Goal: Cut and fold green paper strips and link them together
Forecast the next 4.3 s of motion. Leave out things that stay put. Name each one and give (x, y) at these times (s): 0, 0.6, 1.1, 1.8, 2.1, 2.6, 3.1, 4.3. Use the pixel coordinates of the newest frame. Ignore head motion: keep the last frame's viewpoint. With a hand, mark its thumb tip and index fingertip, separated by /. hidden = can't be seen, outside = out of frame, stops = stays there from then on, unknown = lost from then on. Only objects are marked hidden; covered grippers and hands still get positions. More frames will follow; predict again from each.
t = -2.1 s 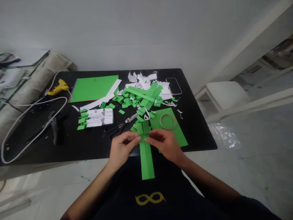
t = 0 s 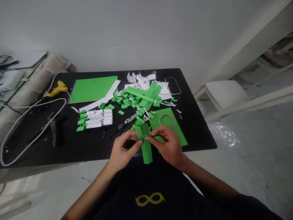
folded green paper strip: (146, 143) (145, 137) (145, 136) (144, 136) (145, 137) (145, 137) (147, 139) (145, 147)
left hand: (142, 140)/(141, 138) (140, 139)/(143, 134) (140, 139)/(144, 136) (138, 139)/(143, 137) (138, 138)/(143, 137) (139, 137)/(143, 137) (141, 137)/(139, 132) (143, 137)/(145, 135)
right hand: (146, 137)/(152, 136) (147, 136)/(147, 134) (148, 137)/(145, 134) (149, 136)/(146, 136) (149, 136)/(147, 136) (149, 136)/(147, 137) (146, 136)/(146, 133) (145, 137)/(148, 135)

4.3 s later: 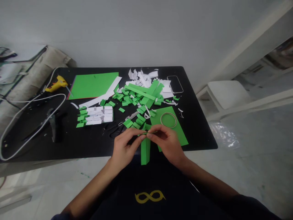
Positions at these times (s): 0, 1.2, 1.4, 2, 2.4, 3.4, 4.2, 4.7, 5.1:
folded green paper strip: (145, 145) (142, 145) (141, 147) (139, 153) (137, 150) (142, 148) (145, 130) (144, 143) (145, 145)
left hand: (144, 135)/(146, 133) (144, 136)/(145, 136) (145, 136)/(144, 139) (144, 136)/(144, 139) (139, 130)/(138, 134) (139, 141)/(143, 136) (142, 135)/(139, 128) (140, 138)/(142, 138) (143, 140)/(144, 140)
right hand: (146, 135)/(149, 134) (148, 133)/(148, 134) (148, 133)/(148, 135) (146, 137)/(146, 139) (151, 134)/(151, 136) (149, 129)/(151, 132) (144, 137)/(146, 134) (147, 138)/(146, 135) (146, 139)/(145, 137)

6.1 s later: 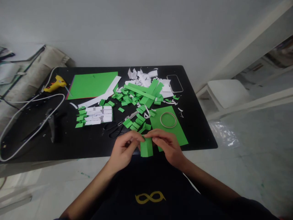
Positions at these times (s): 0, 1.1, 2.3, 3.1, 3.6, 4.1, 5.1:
left hand: (139, 137)/(143, 143) (142, 137)/(143, 135) (142, 136)/(143, 138) (142, 137)/(144, 136) (141, 137)/(143, 138) stops
right hand: (152, 138)/(145, 139) (146, 137)/(145, 137) (145, 139)/(145, 138) (146, 136)/(145, 138) (146, 136)/(146, 138) (145, 137)/(145, 137) (147, 137)/(146, 138)

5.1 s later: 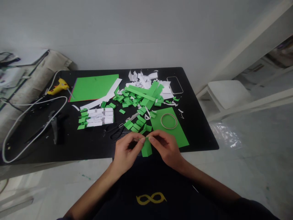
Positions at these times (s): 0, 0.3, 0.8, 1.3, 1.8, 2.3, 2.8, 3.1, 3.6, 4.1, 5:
folded green paper strip: (146, 147) (148, 146) (148, 148) (146, 149) (146, 155) (146, 153) (147, 153) (146, 143) (146, 135) (150, 136) (148, 134)
left hand: (143, 139)/(144, 140) (142, 138)/(143, 140) (143, 139)/(144, 141) (142, 141)/(143, 144) (144, 145)/(145, 148) (143, 142)/(143, 146) (142, 143)/(142, 147) (137, 138)/(137, 144) (145, 142)/(146, 134) (145, 146)/(147, 133) (136, 141)/(141, 140)
right hand: (148, 138)/(147, 139) (149, 136)/(148, 139) (147, 138)/(148, 140) (152, 141)/(153, 143) (153, 147)/(153, 148) (150, 144)/(151, 145) (149, 145)/(150, 146) (152, 138)/(152, 140) (150, 142)/(149, 141) (159, 132)/(159, 130) (167, 132)/(166, 125)

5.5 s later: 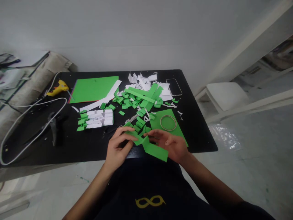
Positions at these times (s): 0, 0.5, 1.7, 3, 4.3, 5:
left hand: (132, 138)/(137, 141) (134, 136)/(140, 132) (141, 140)/(142, 141) (143, 137)/(137, 138) (144, 138)/(142, 142) (144, 138)/(142, 143)
right hand: (164, 144)/(151, 134) (145, 148)/(145, 141) (146, 142)/(145, 138) (145, 138)/(148, 134) stops

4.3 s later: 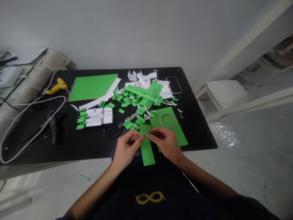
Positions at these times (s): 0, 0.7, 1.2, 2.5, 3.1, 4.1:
folded green paper strip: (146, 144) (147, 143) (146, 144) (145, 137) (145, 140) (145, 142)

